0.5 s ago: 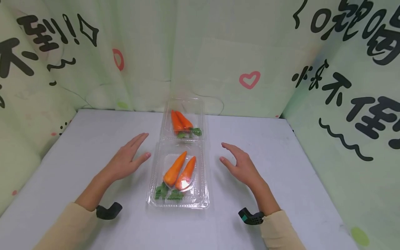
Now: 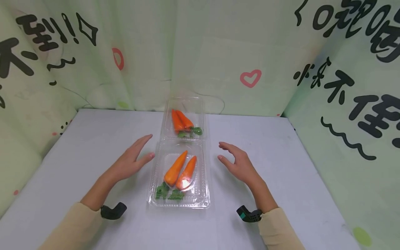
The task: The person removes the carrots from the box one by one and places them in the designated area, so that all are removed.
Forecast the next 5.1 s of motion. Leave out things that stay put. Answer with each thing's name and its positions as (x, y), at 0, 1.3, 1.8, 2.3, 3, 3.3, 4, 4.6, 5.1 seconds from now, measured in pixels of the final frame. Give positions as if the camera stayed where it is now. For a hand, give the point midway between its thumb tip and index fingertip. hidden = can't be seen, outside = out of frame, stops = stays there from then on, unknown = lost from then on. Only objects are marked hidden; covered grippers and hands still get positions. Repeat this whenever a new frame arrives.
left hand: (160, 145) (165, 149) (166, 150) (168, 150) (170, 151) stops
right hand: (223, 150) (216, 150) (214, 149) (212, 149) (211, 148) (210, 147) (211, 148) (210, 149) (208, 149)

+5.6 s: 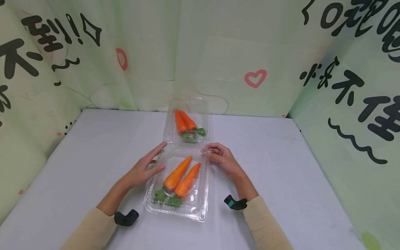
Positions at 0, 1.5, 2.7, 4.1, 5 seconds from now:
clear plastic clamshell box: (179, 181) (179, 179) (179, 180) (181, 177) (186, 174)

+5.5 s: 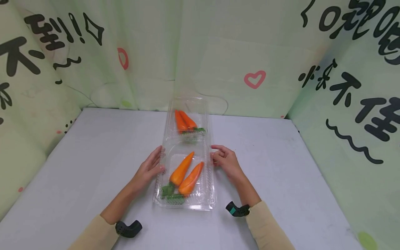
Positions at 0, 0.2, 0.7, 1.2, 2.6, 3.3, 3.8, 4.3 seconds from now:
left hand: (169, 155) (169, 155) (169, 154) (168, 153) (164, 148) (158, 146) (156, 144) (154, 144)

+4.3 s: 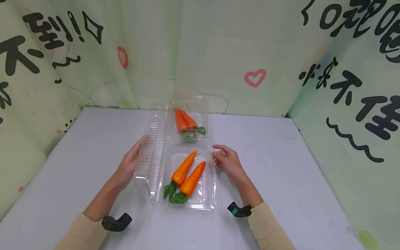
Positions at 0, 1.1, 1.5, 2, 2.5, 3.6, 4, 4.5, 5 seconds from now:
left hand: (154, 143) (150, 142) (149, 142) (144, 140) (142, 139) (131, 137) (128, 135) (124, 135) (122, 136)

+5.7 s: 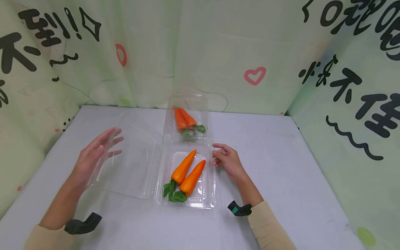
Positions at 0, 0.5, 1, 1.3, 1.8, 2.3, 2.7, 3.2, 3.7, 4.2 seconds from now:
left hand: (118, 137) (116, 139) (113, 140) (112, 141) (111, 144) (110, 148) (110, 152) (111, 156) (112, 159) (114, 161)

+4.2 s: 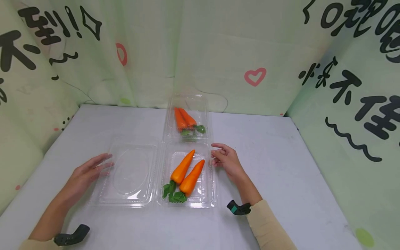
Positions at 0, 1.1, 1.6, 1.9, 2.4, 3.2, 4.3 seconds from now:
left hand: (114, 160) (117, 163) (114, 160) (115, 157) (119, 155) (128, 151) (143, 146)

